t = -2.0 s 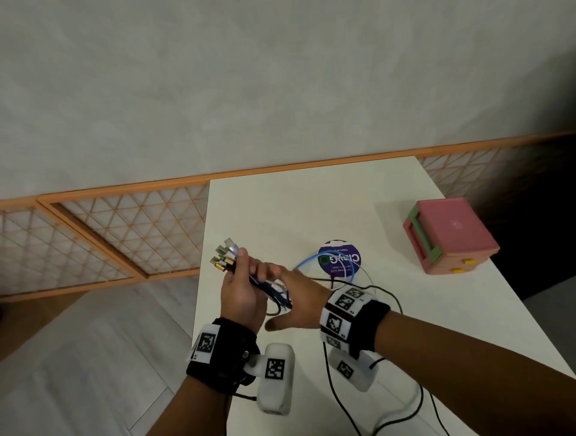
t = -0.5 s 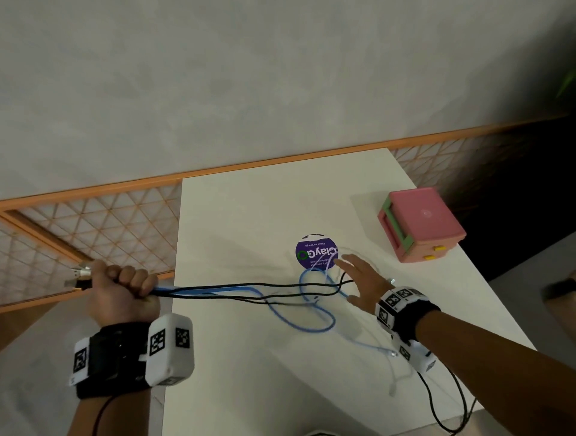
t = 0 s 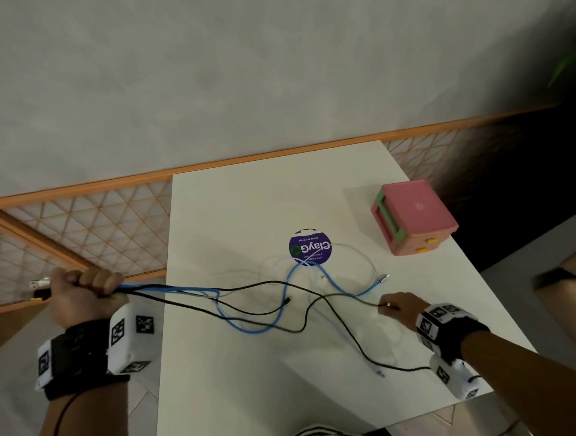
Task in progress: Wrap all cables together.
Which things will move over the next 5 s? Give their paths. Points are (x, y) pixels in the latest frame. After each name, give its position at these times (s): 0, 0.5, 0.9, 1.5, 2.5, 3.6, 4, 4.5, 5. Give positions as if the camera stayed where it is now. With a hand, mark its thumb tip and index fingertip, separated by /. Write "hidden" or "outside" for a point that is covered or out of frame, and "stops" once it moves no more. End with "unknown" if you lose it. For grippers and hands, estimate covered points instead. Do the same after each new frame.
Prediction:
bundle of black, blue and white cables: (248, 304) (248, 303) (211, 307) (196, 318) (288, 320) (228, 310) (231, 293) (259, 271) (265, 238)
left hand: (67, 266)/(75, 283) (56, 296)/(61, 308) (76, 292)/(82, 308) (11, 317)/(6, 342) (131, 320)/(131, 333) (174, 300)/(176, 311) (173, 297)/(183, 296) (268, 295)/(267, 266) (268, 275)/(271, 297)
right hand: (378, 310)/(381, 313) (416, 285)/(418, 273) (224, 332)/(221, 268) (247, 310)/(258, 313) (360, 314)/(364, 310) (230, 318)/(248, 322) (240, 293)/(259, 299) (262, 268)/(283, 276) (268, 234)/(292, 245)

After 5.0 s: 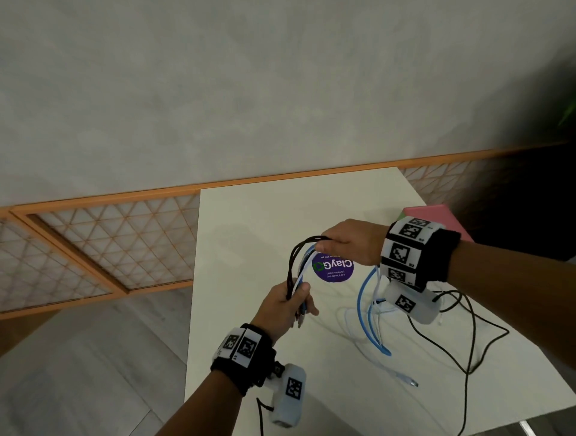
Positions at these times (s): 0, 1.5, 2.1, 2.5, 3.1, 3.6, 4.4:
bundle of black, blue and white cables: (308, 247) (302, 269) (298, 272) (292, 269) (294, 272) (303, 269) (314, 278)
left hand: (308, 283)/(311, 305) (305, 295)/(308, 312) (304, 291)/(317, 295) (324, 290)/(315, 279) (316, 285)/(309, 298) (328, 276)/(323, 294) (338, 289)/(323, 308)
right hand: (313, 243)/(333, 255) (298, 258)/(320, 269) (307, 256)/(318, 265) (292, 257)/(288, 254) (294, 261)/(278, 260) (294, 244)/(288, 259) (313, 250)/(324, 255)

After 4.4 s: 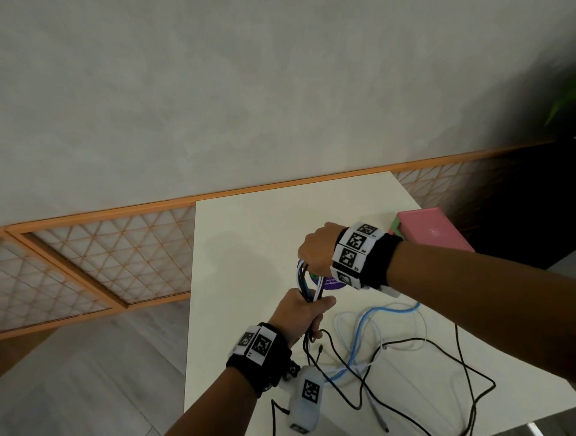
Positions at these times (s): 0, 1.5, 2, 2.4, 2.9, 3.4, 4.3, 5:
bundle of black, blue and white cables: (308, 288) (275, 332) (308, 308) (307, 303) (308, 298) (300, 285) (264, 278) (274, 287)
left hand: (333, 298)/(318, 318) (268, 279)/(258, 305) (300, 281)/(306, 322) (331, 317)/(305, 325) (330, 307)/(329, 310) (318, 294)/(322, 296) (283, 266)/(288, 275) (310, 298)/(283, 299)
right hand: (307, 260)/(318, 264) (319, 312)/(338, 316) (318, 276)/(312, 270) (311, 280)/(302, 261) (312, 280)/(296, 270) (295, 268)/(282, 262) (298, 323)/(308, 339) (321, 302)/(317, 305)

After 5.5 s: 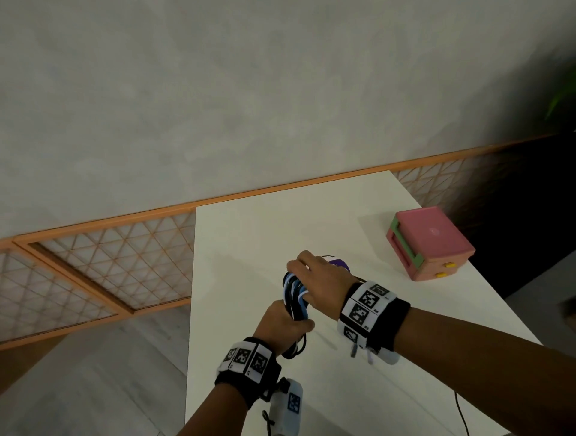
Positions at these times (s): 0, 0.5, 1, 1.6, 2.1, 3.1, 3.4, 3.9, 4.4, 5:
bundle of black, blue and white cables: (295, 304) (300, 295) (295, 288) (302, 281) (274, 270) (250, 275) (242, 278) (235, 275) (251, 275) (253, 273)
left hand: (311, 323)/(298, 326) (323, 314)/(323, 302) (316, 302)/(320, 289) (323, 300)/(330, 291) (302, 270)/(303, 278) (278, 271)/(276, 275) (267, 269)/(266, 272) (260, 266)/(260, 269) (277, 269)/(276, 273) (280, 270)/(278, 272)
right hand: (304, 288)/(290, 267) (305, 280)/(296, 267) (300, 272)/(287, 265) (311, 266)/(289, 255) (297, 313)/(301, 263) (313, 313)/(318, 318) (314, 312)/(317, 314) (333, 283)/(308, 266) (308, 321)/(286, 324) (299, 313)/(304, 313)

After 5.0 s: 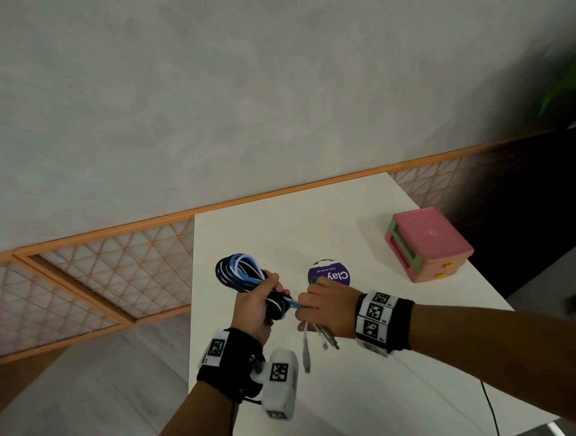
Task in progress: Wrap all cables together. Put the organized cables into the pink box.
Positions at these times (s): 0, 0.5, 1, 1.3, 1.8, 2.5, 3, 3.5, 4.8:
bundle of black, blue and white cables: (250, 280) (269, 289) (297, 297) (313, 296) (343, 281) (438, 247) (434, 250) (433, 260) (476, 290)
pink drawer with yellow knob: (440, 275) (440, 275) (440, 275) (440, 275) (440, 275) (448, 267) (457, 270) (471, 282) (544, 218)
left hand: (277, 276)/(275, 279) (295, 289)/(298, 296) (328, 333)/(325, 305) (336, 329)/(343, 312) (363, 301)/(362, 300) (440, 255)/(422, 253) (430, 269)/(423, 263) (425, 273)/(418, 268) (481, 294)/(481, 263)
right hand: (297, 320)/(303, 319) (297, 281)/(296, 294) (287, 290)/(295, 300) (311, 291)/(309, 297) (388, 273)/(383, 273) (435, 275)/(436, 280) (453, 289)/(450, 289) (479, 322)/(477, 323) (477, 297)/(479, 289)

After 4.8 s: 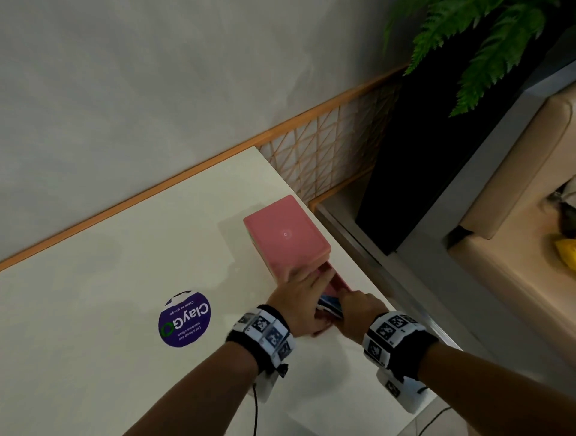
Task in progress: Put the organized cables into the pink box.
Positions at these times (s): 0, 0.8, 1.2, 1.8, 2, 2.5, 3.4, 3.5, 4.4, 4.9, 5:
bundle of black, blue and white cables: (329, 306) (322, 285) (319, 290) (314, 287) (312, 286) (304, 292) (311, 296) (312, 295) (308, 290) (322, 286) (321, 287)
left hand: (331, 315)/(332, 271) (296, 293)/(282, 248) (295, 286)/(284, 249) (295, 276)/(282, 249) (295, 276)/(282, 249) (293, 276)/(282, 251) stops
right hand: (331, 314)/(337, 298) (345, 293)/(351, 288) (336, 300)/(332, 270) (333, 311)/(329, 271) (319, 305)/(325, 269) (305, 307)/(308, 266) (320, 330)/(311, 269) (318, 333)/(306, 269) (306, 305)/(308, 275) (308, 339)/(297, 312) (309, 344)/(300, 314)

